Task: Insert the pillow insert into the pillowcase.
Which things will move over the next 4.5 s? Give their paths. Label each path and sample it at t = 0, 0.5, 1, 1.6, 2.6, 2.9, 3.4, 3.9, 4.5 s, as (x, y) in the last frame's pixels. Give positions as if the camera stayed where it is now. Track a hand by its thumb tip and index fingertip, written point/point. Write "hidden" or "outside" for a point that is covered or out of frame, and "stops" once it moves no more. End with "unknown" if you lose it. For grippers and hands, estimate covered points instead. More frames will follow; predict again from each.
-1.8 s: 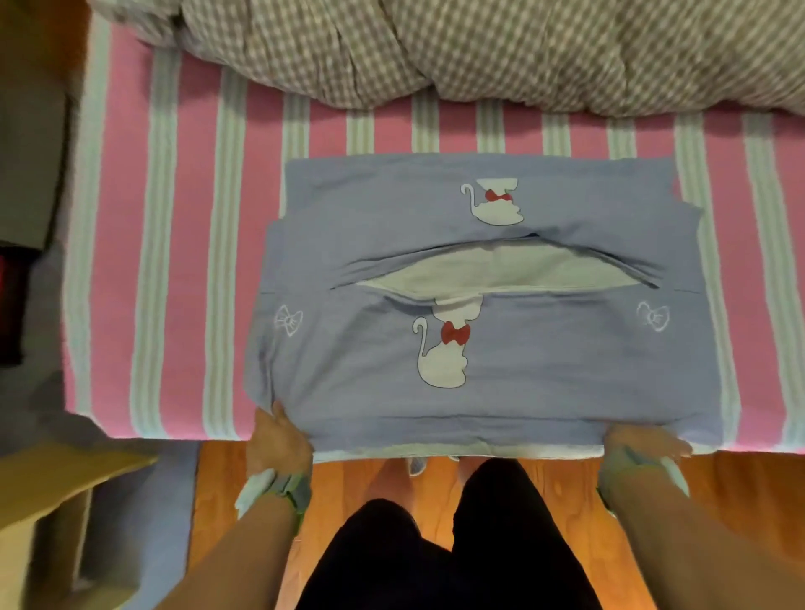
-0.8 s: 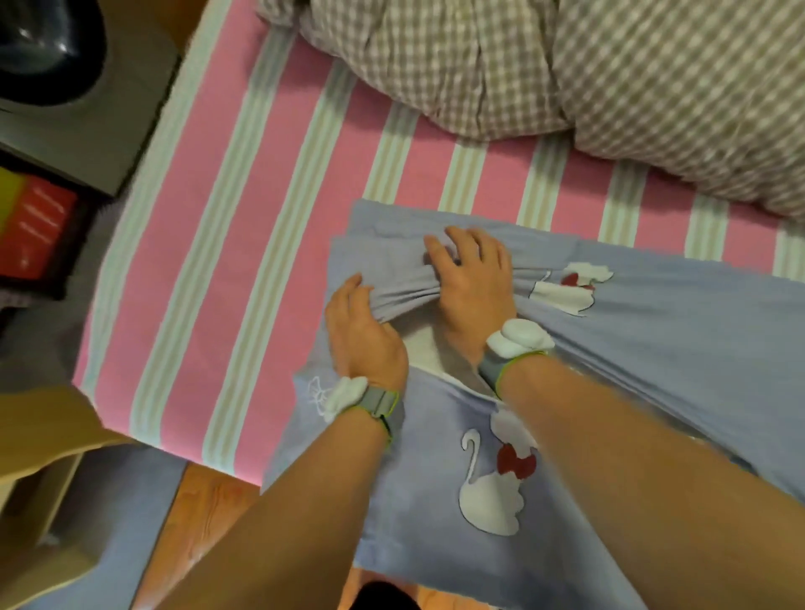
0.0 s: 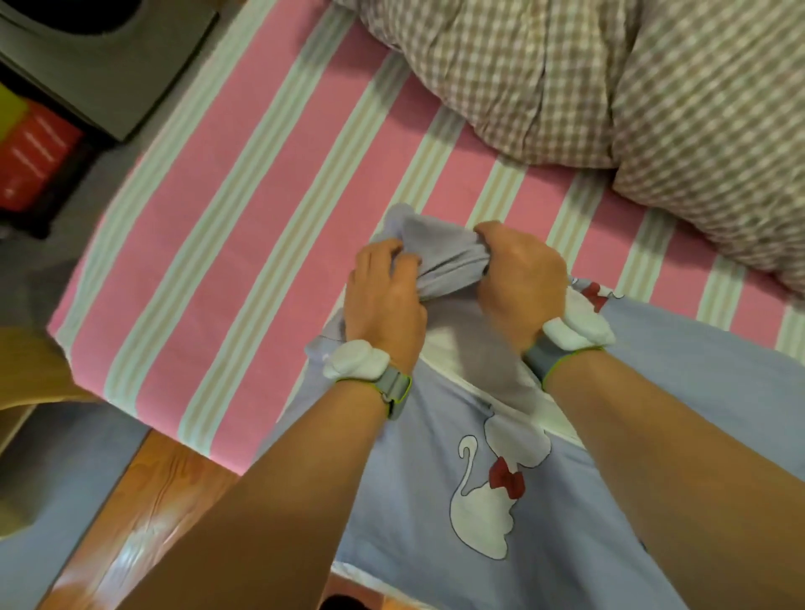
lavender pillowcase with cat print: (516, 421) (517, 414) hidden hidden (368, 59) (387, 148) (410, 154) (417, 176) (403, 235)
left hand: (399, 298)/(407, 262) (396, 237)/(407, 220) unknown
right hand: (486, 253)/(482, 235) (504, 238)/(490, 222) unknown

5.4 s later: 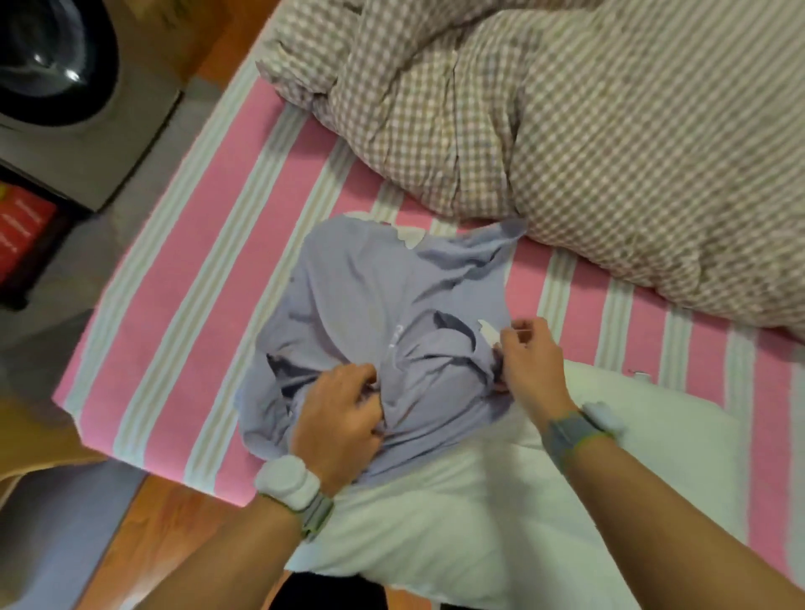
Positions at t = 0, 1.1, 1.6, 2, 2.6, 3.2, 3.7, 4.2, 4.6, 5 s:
lavender pillowcase with cat print: (384, 340) (532, 423) (543, 483) (530, 411) (523, 506) (517, 426) (558, 404) (469, 328) (411, 323) (458, 321)
white pillow insert: (528, 497) (653, 608) outside outside outside outside outside (521, 567) (446, 473) (419, 438)
left hand: (368, 404)/(365, 399) (427, 398)/(427, 400) (440, 492)/(469, 477) (389, 394)/(395, 367) (491, 478)/(505, 472) (271, 551)/(294, 461) (298, 464)/(299, 465) (271, 503)/(283, 484) (297, 473)/(298, 465) (333, 365)/(323, 386)
right hand: (504, 330)/(505, 326) outside/(788, 383) outside/(709, 469) outside (612, 425)/(604, 383) (611, 383)/(613, 421) outside/(776, 452) (523, 251)/(534, 276) (439, 270)/(459, 260) (400, 392)/(421, 353)

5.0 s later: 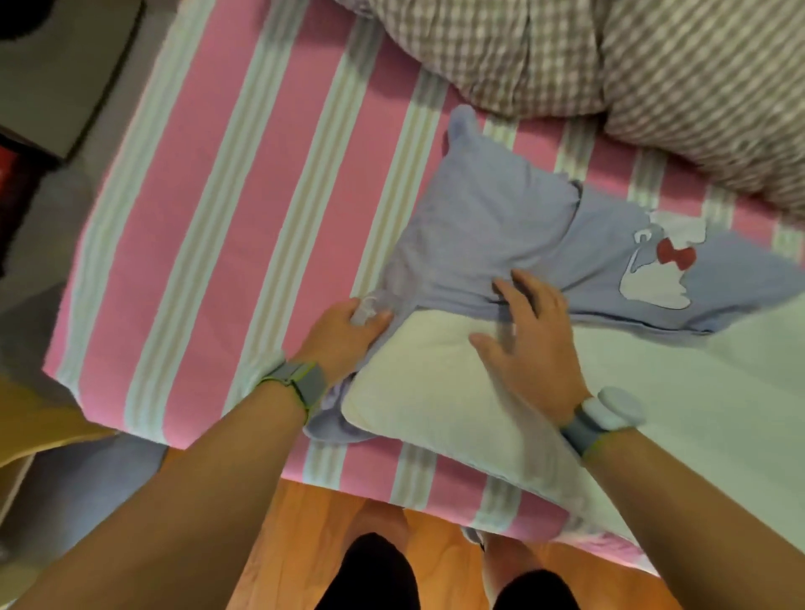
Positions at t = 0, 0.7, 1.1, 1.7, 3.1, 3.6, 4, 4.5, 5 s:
lavender pillowcase with cat print: (535, 245) (531, 241) (526, 235) (524, 249) (533, 316) (504, 326) (579, 351) (748, 391) (748, 391)
white pillow insert: (610, 402) (610, 402) (610, 402) (614, 409) outside outside outside outside (768, 287)
left hand: (389, 306)/(376, 333) (374, 302)/(367, 302) (350, 317)/(356, 316) (387, 346)/(406, 318) (658, 214)/(733, 73) (650, 197)/(623, 159) (726, 106)/(679, 129) (650, 216)/(632, 229) (583, 277)/(607, 233)
right hand: (476, 334)/(498, 285) (480, 296)/(472, 285) (469, 303)/(470, 269) (467, 418)/(453, 362) (750, 228)/(754, 184) (640, 326)/(636, 326) (673, 496)/(662, 507) (746, 367)/(798, 366) (584, 260)/(601, 166)

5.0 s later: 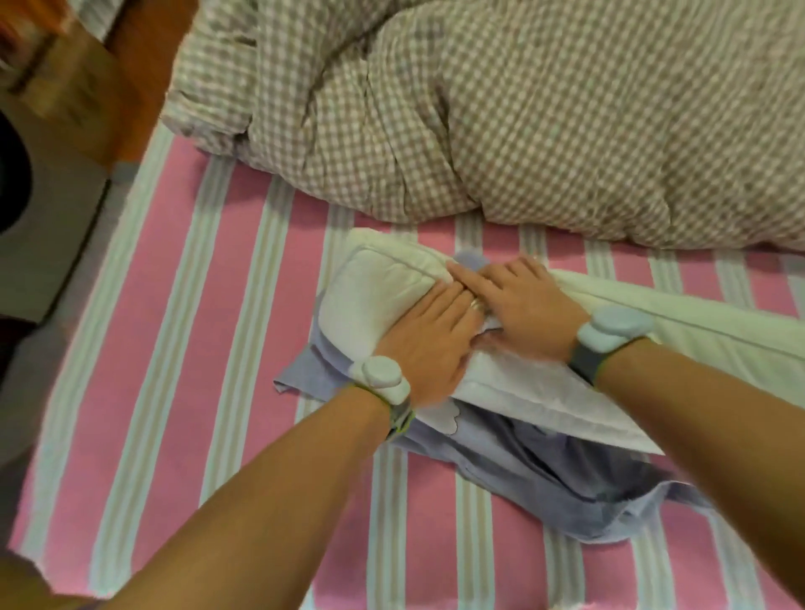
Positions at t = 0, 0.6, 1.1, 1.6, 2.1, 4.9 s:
lavender pillowcase with cat print: (516, 459) (482, 410) (460, 409) (456, 409) (467, 410) (437, 415)
white pillow insert: (553, 352) (551, 303) (538, 309) (535, 315) (533, 321) (526, 334)
left hand: (467, 352)/(478, 312) (438, 365)/(435, 344) (343, 378)/(310, 372) (303, 364)/(300, 365) (312, 344)/(336, 337) (373, 339)/(384, 319)
right hand: (469, 336)/(459, 261) (505, 248)/(512, 240) (485, 280)/(490, 233) (484, 268)/(490, 237) (483, 288)/(490, 245) (476, 306)/(486, 286)

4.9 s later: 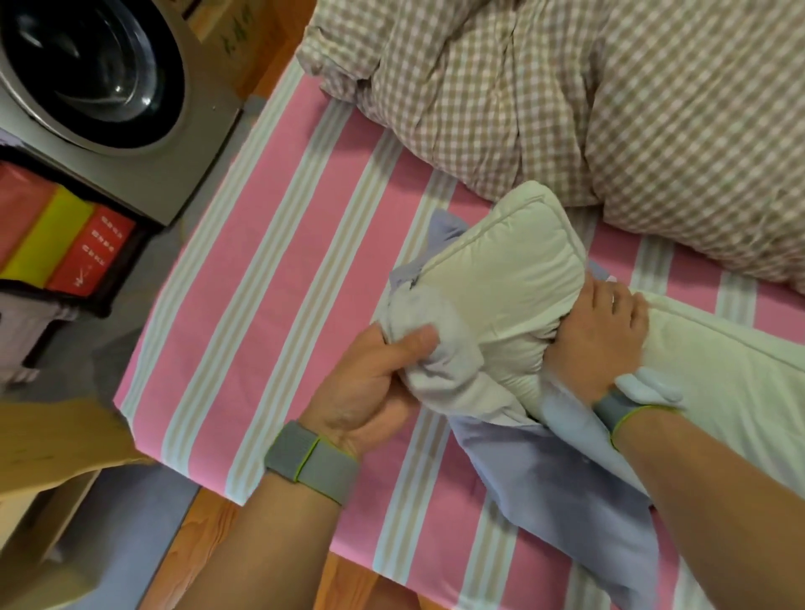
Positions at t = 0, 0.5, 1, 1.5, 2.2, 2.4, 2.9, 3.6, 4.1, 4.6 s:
lavender pillowcase with cat print: (516, 459) (475, 287) (451, 308) (444, 325) (686, 495) (626, 573) (396, 424) (435, 427) (449, 412) (446, 479)
white pillow insert: (616, 365) (551, 397) (534, 437) (552, 461) hidden hidden outside (683, 609) outside outside
left hand: (447, 327)/(462, 307) (337, 354)/(362, 354) (328, 436)/(364, 424) (344, 410)/(351, 427) (646, 174)/(519, 244) (444, 301)/(383, 305) (324, 458)/(310, 462) (390, 455)/(364, 394) (385, 435)/(361, 432) (367, 372)/(338, 375)
right hand: (566, 318)/(582, 298) (387, 361)/(362, 331) (366, 436)/(363, 450) (382, 469)/(367, 501) outside outside (379, 551)/(388, 592) (492, 499)/(508, 535) outside outside

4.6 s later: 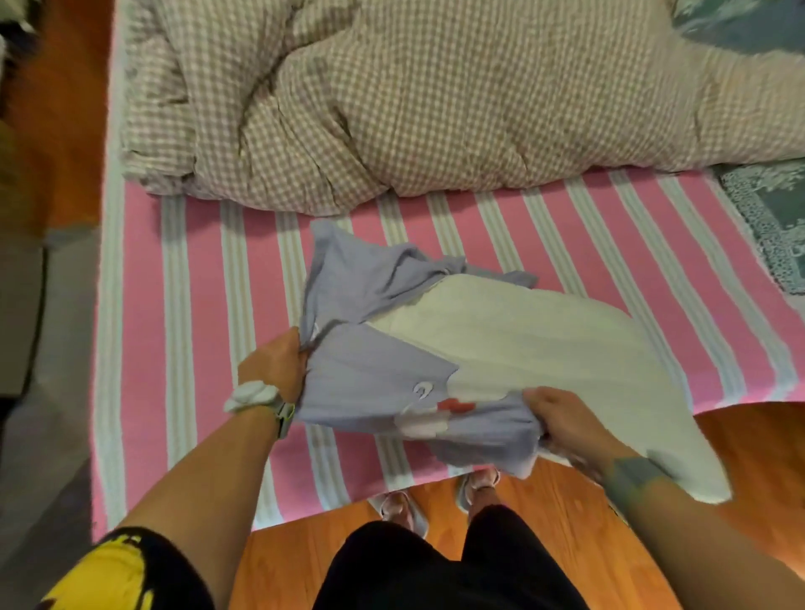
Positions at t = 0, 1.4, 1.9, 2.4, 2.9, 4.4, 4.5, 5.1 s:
lavender pillowcase with cat print: (384, 358) outside outside (675, 79) (476, 327) (514, 297) (490, 306) (466, 314)
white pillow insert: (535, 358) (461, 214) (494, 158) outside (665, 284) (584, 198) hidden hidden
left hand: (309, 338)/(293, 352) outside unknown
right hand: (520, 395)/(521, 419) outside outside (732, 142)/(729, 126) (533, 383)/(536, 390) (467, 307)/(465, 280) (466, 304)/(472, 278) (472, 309)/(493, 283)

